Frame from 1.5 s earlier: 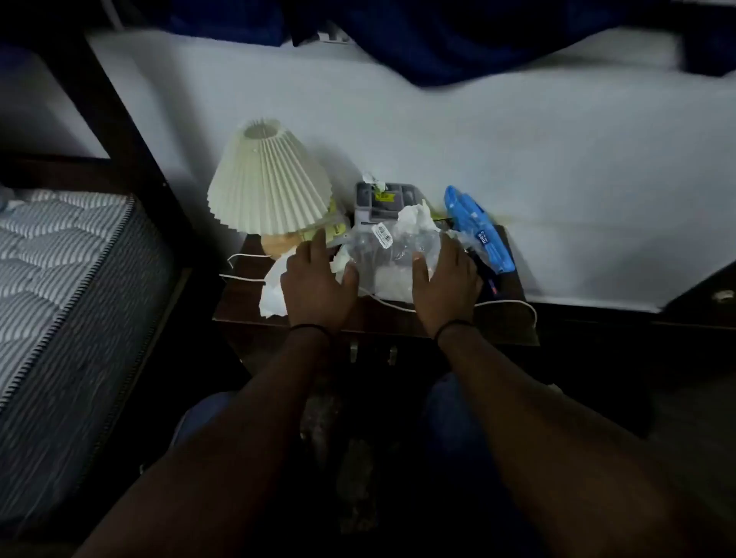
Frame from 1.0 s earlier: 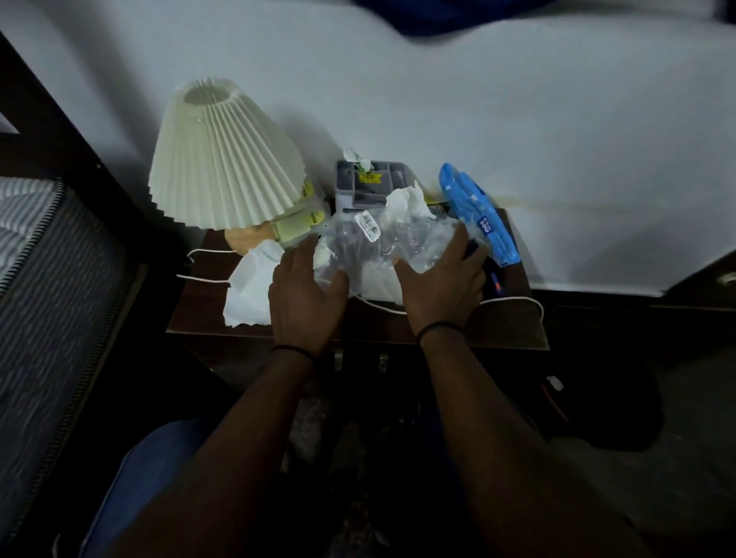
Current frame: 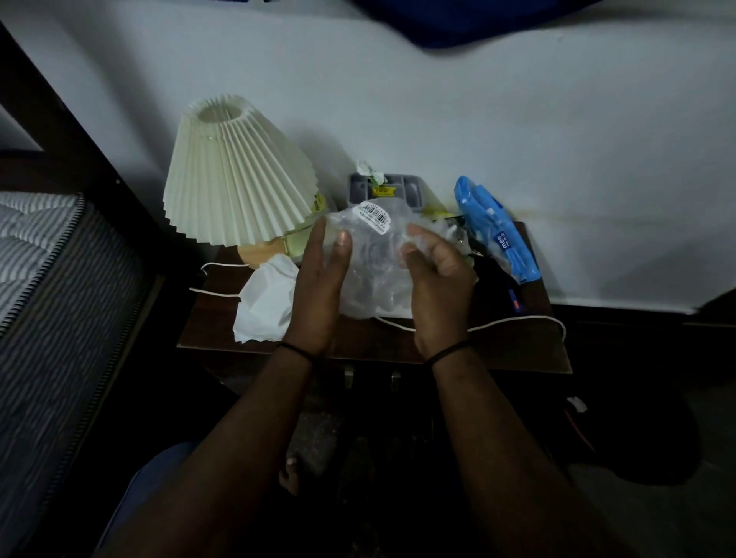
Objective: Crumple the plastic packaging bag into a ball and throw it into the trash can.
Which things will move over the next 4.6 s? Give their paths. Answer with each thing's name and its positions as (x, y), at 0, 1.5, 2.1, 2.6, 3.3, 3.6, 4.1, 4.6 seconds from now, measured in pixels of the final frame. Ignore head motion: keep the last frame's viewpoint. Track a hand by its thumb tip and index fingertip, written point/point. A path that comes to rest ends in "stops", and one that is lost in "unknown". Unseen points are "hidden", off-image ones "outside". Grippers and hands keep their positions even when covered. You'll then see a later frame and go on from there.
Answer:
clear plastic bag with barcode sticker: (374, 255) (347, 299) (345, 301) (335, 308) (345, 307) (340, 316) (420, 303) (644, 354)
crumpled white paper wad: hidden (450, 276) (429, 262) (335, 290) (353, 287) (362, 291) (432, 258) (676, 329)
left hand: (351, 231)/(331, 214) (339, 270)/(337, 257) (341, 271)/(337, 259) (337, 257)/(334, 252) (335, 278)/(336, 272) (313, 279)/(337, 271) (396, 266)/(434, 249) (639, 329)/(656, 338)
right hand: (406, 248)/(407, 227) (453, 296)/(434, 277) (441, 266)/(438, 263) (348, 291)/(336, 284) (364, 282)/(348, 273) (344, 293)/(340, 282) (416, 271)/(425, 262) (670, 333)/(674, 317)

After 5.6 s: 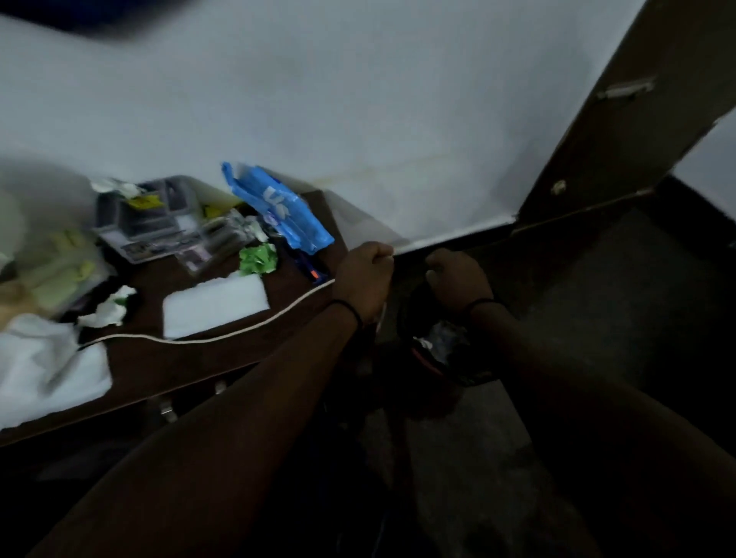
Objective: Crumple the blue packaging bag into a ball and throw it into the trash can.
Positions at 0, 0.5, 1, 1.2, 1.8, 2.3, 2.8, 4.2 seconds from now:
blue packaging bag: (279, 208) (279, 208) (280, 200) (230, 183) (51, 317) (90, 359) (97, 355) (106, 372)
left hand: (386, 261)/(390, 257) (166, 286)/(179, 283) (191, 272)/(200, 269) (189, 247)/(201, 256) (32, 360)/(36, 341) (47, 395)/(51, 354) (35, 387)/(44, 346) (17, 377)/(49, 356)
right hand: (430, 276)/(430, 264) (271, 260)/(263, 251) (281, 247)/(288, 239) (257, 236)/(253, 227) (48, 344)/(45, 325) (105, 374)/(83, 344) (104, 353)/(125, 325) (113, 338)/(130, 338)

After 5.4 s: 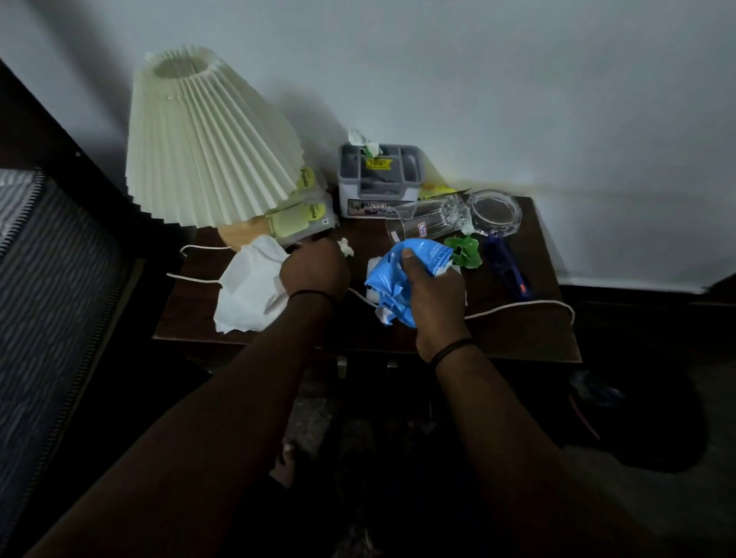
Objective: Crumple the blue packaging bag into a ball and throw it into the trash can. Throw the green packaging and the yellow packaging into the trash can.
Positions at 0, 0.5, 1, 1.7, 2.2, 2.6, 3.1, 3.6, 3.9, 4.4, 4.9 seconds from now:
blue packaging bag: (405, 276) (415, 279) (580, 247) (669, 374) (604, 402) stops
crumpled white and green wrapper: (344, 247) (404, 248) (544, 237) (638, 373) hidden hidden hidden hidden hidden hidden hidden
crumpled green wrapper: (463, 252) (463, 252) (463, 252) (463, 252) (463, 252) (463, 252) (458, 249) (469, 232) (434, 255) (401, 225) (377, 221)
left hand: (338, 261)/(328, 258) (387, 255)/(392, 262) (568, 251)/(531, 174) (646, 369)/(635, 347) (664, 341)/(641, 311) (468, 266)/(471, 258) (388, 255)/(390, 247) (413, 245)/(413, 239) (442, 250)/(442, 243) (401, 231)/(399, 217) (373, 228)/(373, 209)
right hand: (404, 251)/(408, 260) (420, 247)/(403, 254) (569, 241)/(573, 239) (650, 376)/(685, 379) (657, 347)/(649, 346) (544, 269)/(545, 270) (458, 251)/(477, 239) (486, 234)/(486, 231) (451, 252)/(450, 251) (498, 202)/(483, 179) (482, 179)/(469, 182)

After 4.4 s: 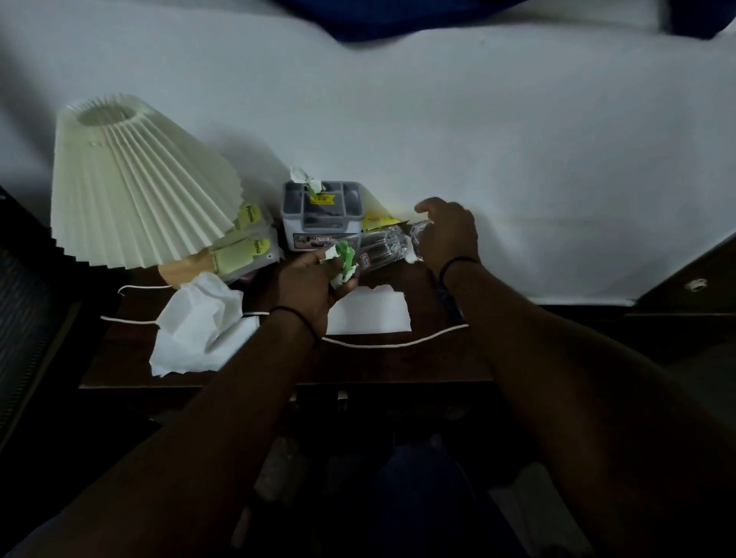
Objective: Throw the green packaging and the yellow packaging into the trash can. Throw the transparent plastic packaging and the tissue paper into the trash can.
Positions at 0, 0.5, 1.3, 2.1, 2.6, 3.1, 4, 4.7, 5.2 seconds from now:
crumpled green wrapper: (343, 258) (321, 254) hidden hidden hidden hidden hidden hidden hidden
yellow packet: (381, 221) (380, 223) (286, 230) (281, 261) (291, 255) (389, 243) (591, 386) (574, 434) (574, 434)
small white and green wrapper: (306, 179) (306, 179) (306, 179) (308, 178) (314, 218) (387, 252) hidden (559, 410) (559, 410)
left hand: (341, 263)/(340, 250) (316, 261)/(317, 243) (285, 246)/(292, 245) (273, 272)/(276, 262) (287, 272)/(287, 263) (390, 275)/(389, 259) (599, 354)/(602, 405) (587, 357)/(569, 376) (498, 306)/(510, 316)
right hand: (433, 232)/(418, 212) (418, 211)/(408, 214) (318, 267)/(306, 266) (321, 211)/(311, 200) (316, 230)/(325, 216) (392, 280)/(427, 235) (613, 408)/(608, 402) (601, 413)/(605, 389) (550, 328)/(545, 316)

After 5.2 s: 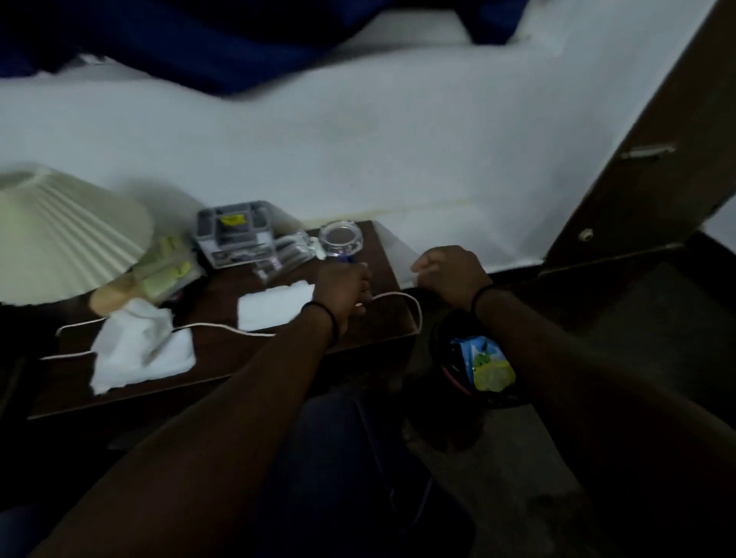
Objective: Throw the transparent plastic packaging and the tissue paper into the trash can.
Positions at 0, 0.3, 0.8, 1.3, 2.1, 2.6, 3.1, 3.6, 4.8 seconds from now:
small white paper scrap: (317, 249) (317, 249) (321, 248) (324, 249) (177, 350) (203, 331) (206, 333) (208, 321) hidden
white tissue paper: (132, 336) (132, 336) (132, 336) (132, 336) (132, 336) (132, 336) (146, 331) (132, 315) (220, 307)
left hand: (368, 272)/(373, 277) (266, 280)/(270, 283) (268, 275)/(281, 290) (256, 274)/(270, 295) (163, 351)/(172, 360) (133, 342)/(113, 345) (124, 347)/(109, 343) (100, 335)/(101, 340) (155, 296)/(158, 305)
right hand: (418, 283)/(415, 275) (339, 268)/(339, 263) (319, 247)/(321, 242) (325, 251)/(325, 245) (164, 361)/(176, 355) (197, 330)/(193, 328) (200, 333)/(197, 330) (199, 318)/(196, 315) (223, 301)/(239, 282)

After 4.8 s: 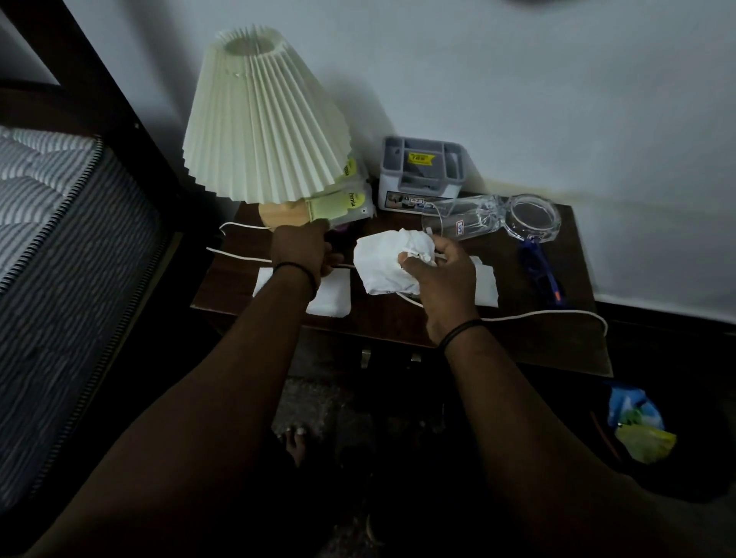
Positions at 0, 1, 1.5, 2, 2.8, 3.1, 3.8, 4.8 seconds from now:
white tissue paper: (391, 261) (412, 270) (445, 295) hidden hidden hidden (466, 263) (703, 406)
transparent packaging with yellow labels: (342, 200) (344, 214) (408, 264) (422, 298) (409, 287) (384, 308) (446, 299) (685, 400)
left hand: (324, 223)/(325, 235) (316, 234)/(318, 237) (351, 293)/(359, 293) (370, 305)/(366, 306) (367, 289)/(361, 285) (367, 242)/(406, 278) (452, 293)/(452, 267) (693, 391)/(691, 384)
right hand: (401, 257)/(420, 239) (419, 266)/(435, 255) (443, 273)/(434, 263) (428, 281)/(415, 275) (406, 273)/(391, 273) (415, 309)/(390, 283) (454, 294)/(449, 273) (699, 423)/(711, 412)

